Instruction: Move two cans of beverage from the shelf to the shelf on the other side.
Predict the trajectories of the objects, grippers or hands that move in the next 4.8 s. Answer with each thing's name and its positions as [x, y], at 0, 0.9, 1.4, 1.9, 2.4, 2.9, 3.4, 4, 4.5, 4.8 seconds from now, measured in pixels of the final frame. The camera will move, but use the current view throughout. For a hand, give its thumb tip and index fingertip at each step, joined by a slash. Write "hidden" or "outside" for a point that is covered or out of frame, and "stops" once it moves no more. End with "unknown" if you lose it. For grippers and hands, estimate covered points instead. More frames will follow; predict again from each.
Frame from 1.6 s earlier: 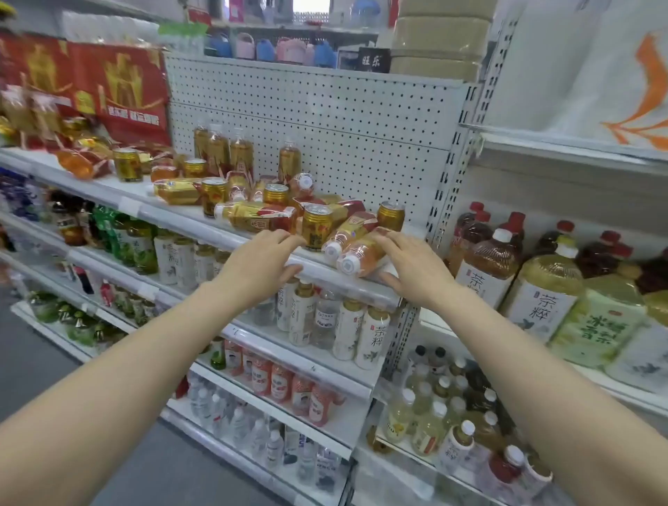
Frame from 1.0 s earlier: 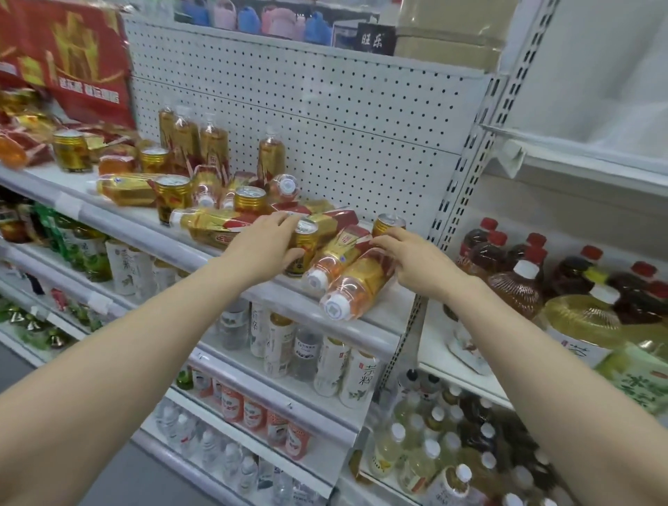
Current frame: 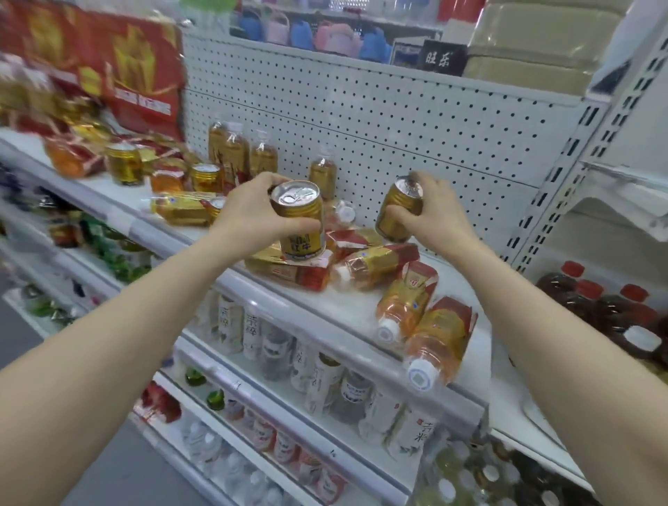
gold beverage can: [297, 219] outside outside outside outside outside outside outside outside outside
gold beverage can: [400, 209] outside outside outside outside outside outside outside outside outside
left hand: [320, 225]/[294, 186] outside outside outside outside outside outside outside outside outside
right hand: [390, 205]/[412, 172] outside outside outside outside outside outside outside outside outside

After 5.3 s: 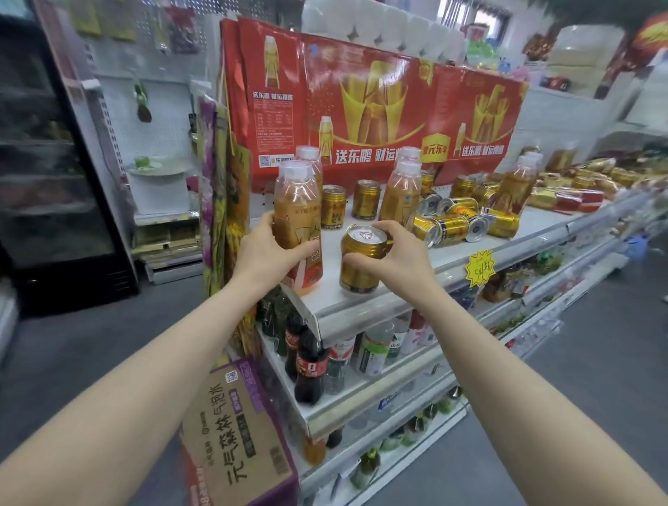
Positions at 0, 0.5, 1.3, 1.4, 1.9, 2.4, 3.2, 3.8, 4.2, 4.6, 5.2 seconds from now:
gold beverage can: [362, 259] [339, 254] [340, 254] [340, 254] [340, 254] [340, 254] hidden hidden hidden hidden hidden
amber drink bottle with gold-red label: [299, 226] [277, 225] [267, 216] [270, 217] [312, 228] [484, 349] outside outside outside outside outside
amber drink bottle with gold-red label: [310, 170] [310, 170] [310, 174] [319, 160] [444, 172] [599, 392] outside outside outside outside outside
left hand: [318, 240]/[289, 214] [301, 237]/[266, 212] [290, 226]/[257, 204] [292, 228]/[259, 205] [334, 250]/[308, 222] [510, 387]/[482, 340] outside outside outside outside outside
right hand: [347, 256]/[369, 227] [321, 225]/[347, 201] [296, 174]/[319, 162] [304, 157]/[328, 144] [431, 148]/[453, 145] [577, 367]/[604, 359] outside outside outside outside outside

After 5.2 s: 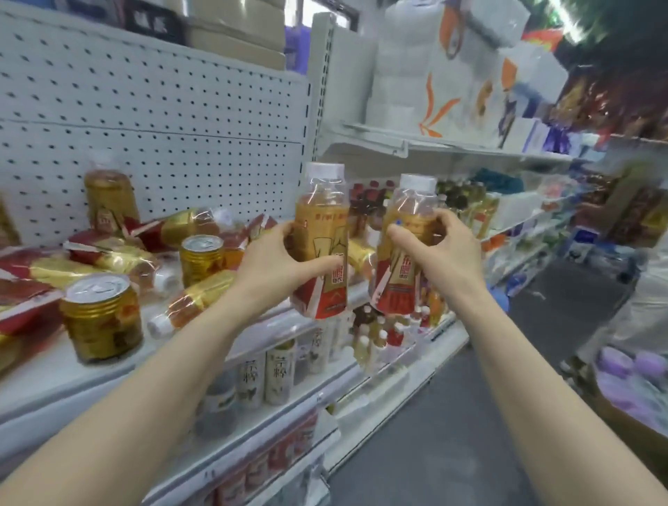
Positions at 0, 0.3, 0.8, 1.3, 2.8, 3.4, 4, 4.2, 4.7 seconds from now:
gold beverage can: [102, 318] [102, 318] [102, 318] [102, 318] [102, 318] [102, 318] [109, 314] [94, 311] outside
gold beverage can: [202, 260] [202, 260] [202, 260] [202, 260] [202, 260] [202, 260] [200, 255] [199, 256] [86, 241]
amber drink bottle with gold-red label: [320, 241] [295, 184] [268, 171] [280, 180] [313, 204] [312, 199] [312, 199] [312, 199] hidden
amber drink bottle with gold-red label: [405, 245] [364, 178] [304, 192] [294, 190] [294, 190] [294, 190] [294, 190] [294, 190] hidden
left hand: [345, 258]/[318, 231] [322, 195]/[297, 181] [292, 178]/[269, 164] [303, 186]/[281, 173] [285, 241]/[268, 231] [202, 242]/[179, 219] [137, 318]/[72, 274] [128, 311]/[56, 274] outside
right hand: [391, 229]/[417, 215] [351, 162]/[366, 156] [295, 183]/[307, 174] [304, 155]/[313, 142] [309, 192]/[314, 176] [258, 199]/[254, 165] [186, 265]/[208, 233] [184, 264]/[214, 247] [46, 242]/[83, 195]

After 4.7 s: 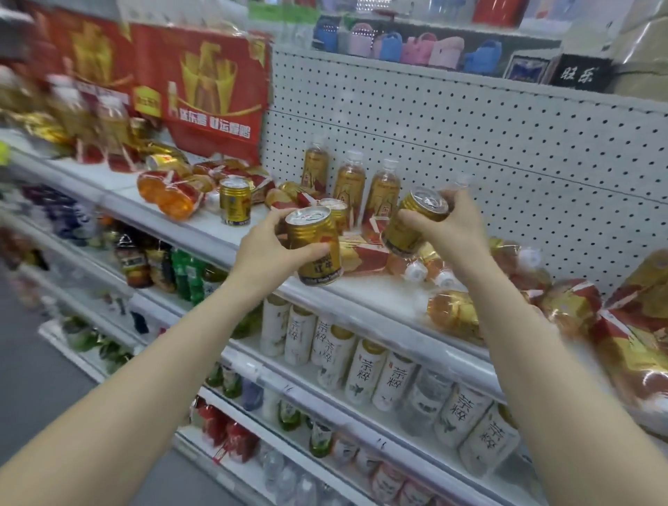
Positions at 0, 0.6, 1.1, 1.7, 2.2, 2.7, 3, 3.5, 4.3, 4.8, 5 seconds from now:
gold beverage can: [314, 245] outside outside outside outside outside outside outside outside outside outside
gold beverage can: [415, 222] [103, 231] outside outside outside outside outside outside outside stops
left hand: [329, 245]/[302, 210] [3, 257]/outside outside outside outside outside outside outside outside outside outside
right hand: [398, 212]/[432, 195] [70, 221]/[111, 200] outside outside outside outside outside outside/[13, 97] outside outside outside

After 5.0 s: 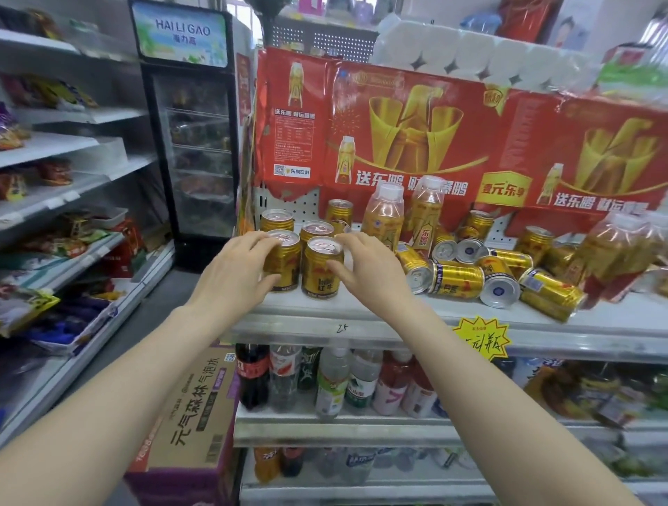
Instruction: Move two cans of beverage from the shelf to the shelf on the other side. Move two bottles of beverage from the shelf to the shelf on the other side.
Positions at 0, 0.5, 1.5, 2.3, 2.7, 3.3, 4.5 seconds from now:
gold beverage can: [322, 267] [330, 280] [330, 280] hidden hidden hidden hidden
amber drink bottle with gold-red label: [382, 222] [382, 222] [390, 218] outside outside outside outside
amber drink bottle with gold-red label: [423, 215] [423, 215] [496, 190] outside outside outside outside
left hand: [278, 276]/[276, 239] [380, 238]/[362, 196] [412, 226]/[382, 192] outside outside outside outside
right hand: [328, 261]/[337, 236] [440, 225]/[455, 205] [486, 186]/[513, 173] outside outside outside outside

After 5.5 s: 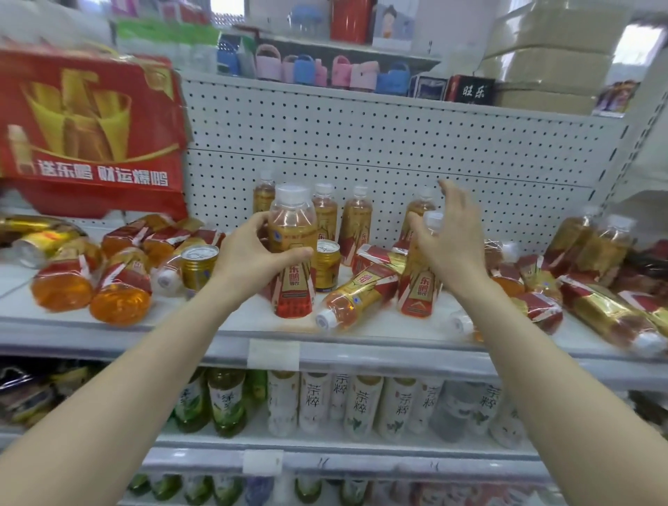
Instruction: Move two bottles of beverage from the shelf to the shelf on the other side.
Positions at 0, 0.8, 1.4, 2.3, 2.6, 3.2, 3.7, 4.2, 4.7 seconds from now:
gold beverage can: [199, 268] [205, 272] [209, 275] [131, 251] [145, 259] [189, 285] [144, 313] outside outside
gold beverage can: [326, 264] [326, 264] [326, 264] [326, 264] [326, 264] [322, 265] [287, 237] outside outside
amber drink bottle with gold-red label: [292, 250] [302, 264] [316, 259] [216, 247] [217, 247] [218, 241] [218, 241] [218, 241] hidden
left hand: [315, 250]/[289, 219] [243, 262]/[228, 236] [214, 278]/[207, 238] [150, 252]/[122, 213] [162, 262]/[140, 223] [207, 289]/[186, 245] [165, 314]/[129, 269] outside outside
right hand: [411, 211]/[441, 180] [280, 230]/[300, 201] [297, 233]/[322, 200] [187, 215]/[218, 185] [188, 219]/[220, 189] [305, 257]/[334, 243] [263, 220]/[298, 204] outside outside

